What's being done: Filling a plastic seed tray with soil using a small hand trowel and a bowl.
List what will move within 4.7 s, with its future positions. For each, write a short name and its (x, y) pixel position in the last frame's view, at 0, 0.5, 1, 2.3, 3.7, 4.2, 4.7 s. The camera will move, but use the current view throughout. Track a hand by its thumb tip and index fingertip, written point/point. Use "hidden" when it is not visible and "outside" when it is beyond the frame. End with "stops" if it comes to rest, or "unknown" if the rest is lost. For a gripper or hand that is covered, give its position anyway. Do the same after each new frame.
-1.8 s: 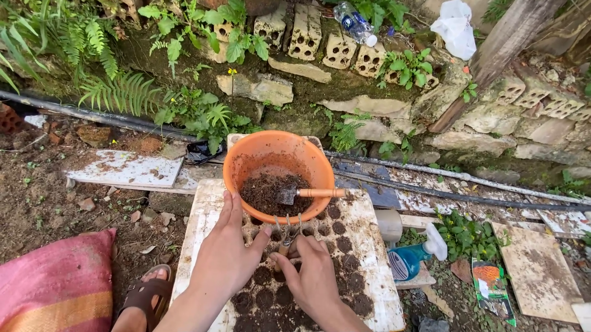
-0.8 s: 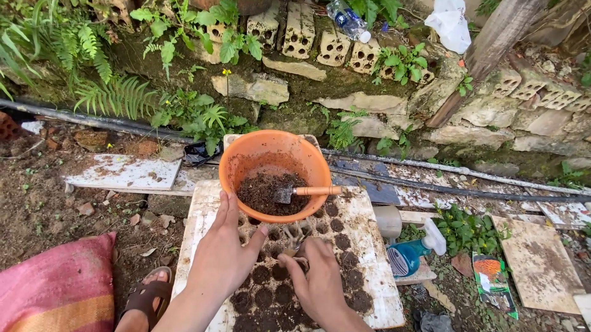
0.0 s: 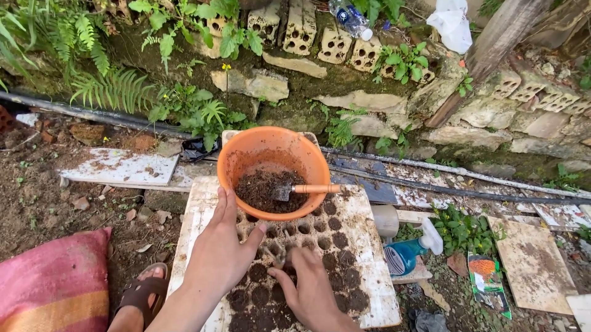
small hand rake with wooden handle: (280, 259) (279, 259) (285, 259) (297, 245) (288, 250) (329, 266) (320, 254)
left hand: (266, 225)/(228, 188) (264, 225)/(227, 187) (235, 198)/(222, 187) (241, 198)/(226, 181) (244, 197)/(227, 181) (225, 207)/(215, 199) (221, 191)/(220, 187)
right hand: (273, 270)/(283, 271) (271, 269)/(277, 271) (276, 267)/(288, 273) (291, 257)/(291, 254) (281, 259)/(283, 259) (320, 257)/(327, 265) (322, 237)/(328, 239)

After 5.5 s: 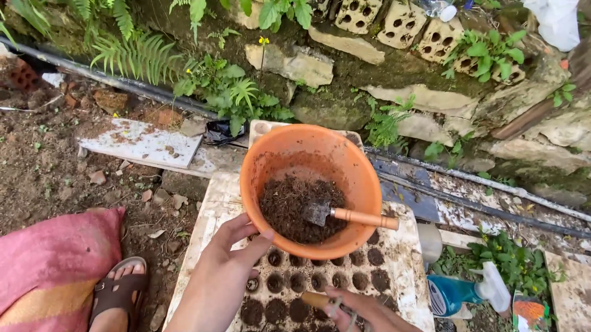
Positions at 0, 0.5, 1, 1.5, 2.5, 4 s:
small hand rake with wooden handle: (331, 306) (324, 312) (316, 318) (315, 319) (319, 316) (316, 314)
left hand: (272, 230)/(259, 218) (256, 239)/(254, 225) (267, 235)/(266, 228) (271, 237)/(268, 230) (274, 243)/(269, 229) (273, 243)/(271, 231)
right hand: outside/(329, 285) (317, 310)/(307, 298) (309, 311)/(306, 302) (318, 311)/(304, 298) (318, 308)/(307, 297) (318, 311)/(315, 298)

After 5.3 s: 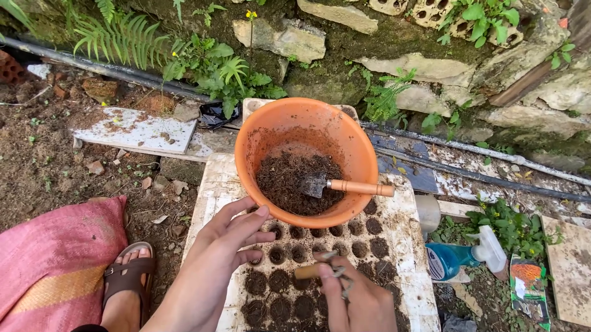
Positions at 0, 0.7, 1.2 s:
right hand: (328, 267)/(315, 255) (326, 273)/(316, 261) (328, 270)/(317, 268)

